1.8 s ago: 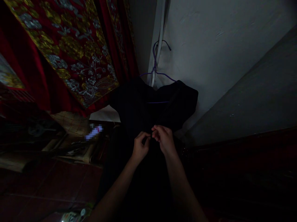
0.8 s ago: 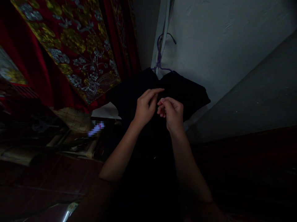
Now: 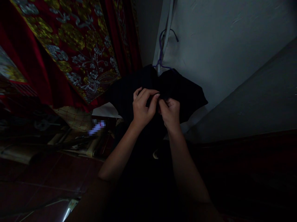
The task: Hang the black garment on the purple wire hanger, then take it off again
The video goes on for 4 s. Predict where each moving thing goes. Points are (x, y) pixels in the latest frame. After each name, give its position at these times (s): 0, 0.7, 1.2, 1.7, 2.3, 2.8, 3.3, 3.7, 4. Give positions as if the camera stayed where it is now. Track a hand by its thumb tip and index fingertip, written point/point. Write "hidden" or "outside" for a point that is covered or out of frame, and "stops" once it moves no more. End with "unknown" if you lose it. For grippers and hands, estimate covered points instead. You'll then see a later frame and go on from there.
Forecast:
black garment: (152, 136) (145, 131) (139, 148) (144, 164) (149, 165) (162, 162) (158, 153) (140, 149) (142, 149)
left hand: (158, 94)/(159, 96) (124, 69)/(124, 72) (114, 112)/(115, 113) (136, 117)/(137, 117) (144, 124)/(151, 129) (151, 141)/(153, 132) unknown
right hand: (159, 98)/(160, 105) (154, 121)/(154, 127) (152, 131)/(151, 136) (142, 140)/(142, 132) (155, 131)/(153, 129) (175, 119)/(173, 117) (182, 107)/(179, 112) (163, 98)/(158, 92) (171, 98)/(167, 99)

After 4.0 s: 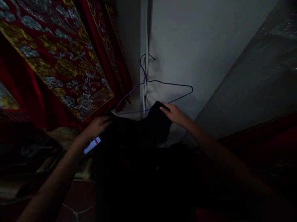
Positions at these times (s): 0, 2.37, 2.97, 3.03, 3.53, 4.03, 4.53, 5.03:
black garment: (138, 162) (145, 141) (148, 136) (148, 139) (122, 165) (142, 143) (146, 145) (140, 142)
purple wire hanger: (148, 89) (146, 82) (123, 84) (115, 87) (128, 113) (165, 85) (151, 85) (152, 86)
left hand: (113, 122)/(115, 122) (99, 99)/(108, 100) (121, 89)/(117, 95) (122, 88)/(119, 95) (137, 86)/(149, 108) unknown
right hand: (159, 108)/(157, 109) (199, 102)/(188, 104) (187, 92)/(178, 88) (182, 105)/(171, 99) (144, 133)/(153, 103) (165, 110)/(178, 85) (153, 115)/(157, 95) (144, 133)/(144, 141)

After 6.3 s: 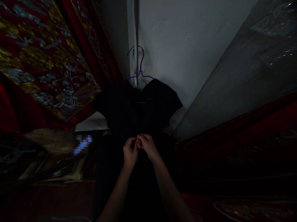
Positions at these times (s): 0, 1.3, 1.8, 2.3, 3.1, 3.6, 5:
black garment: (138, 142) (131, 139) (129, 155) (137, 177) (150, 157) (138, 158) (140, 158)
purple wire hanger: (141, 81) (141, 81) (141, 81) (141, 81) (141, 81) (141, 81) (149, 84)
left hand: (136, 141)/(138, 140) (86, 82)/(92, 89) (98, 125)/(98, 126) (131, 127)/(134, 127) (140, 144)/(140, 132) (114, 129)/(112, 128) (103, 101)/(107, 100)
right hand: (138, 134)/(137, 140) (139, 115)/(139, 121) (140, 129)/(139, 136) (131, 135)/(129, 136) (140, 95)/(138, 97) (141, 99)/(143, 104) (154, 104)/(160, 111)

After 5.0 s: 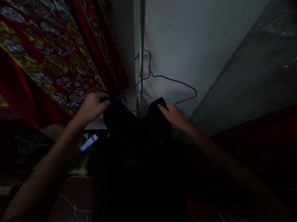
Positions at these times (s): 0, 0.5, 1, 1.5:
black garment: (142, 157) (152, 152) (156, 140) (146, 138)
purple wire hanger: (151, 87) (147, 86) (145, 78) (145, 79)
left hand: (109, 102)/(113, 101) (123, 91)/(127, 92) (111, 82)/(122, 79) (111, 88)/(116, 80)
right hand: (157, 105)/(163, 113) (176, 100)/(179, 91) unknown

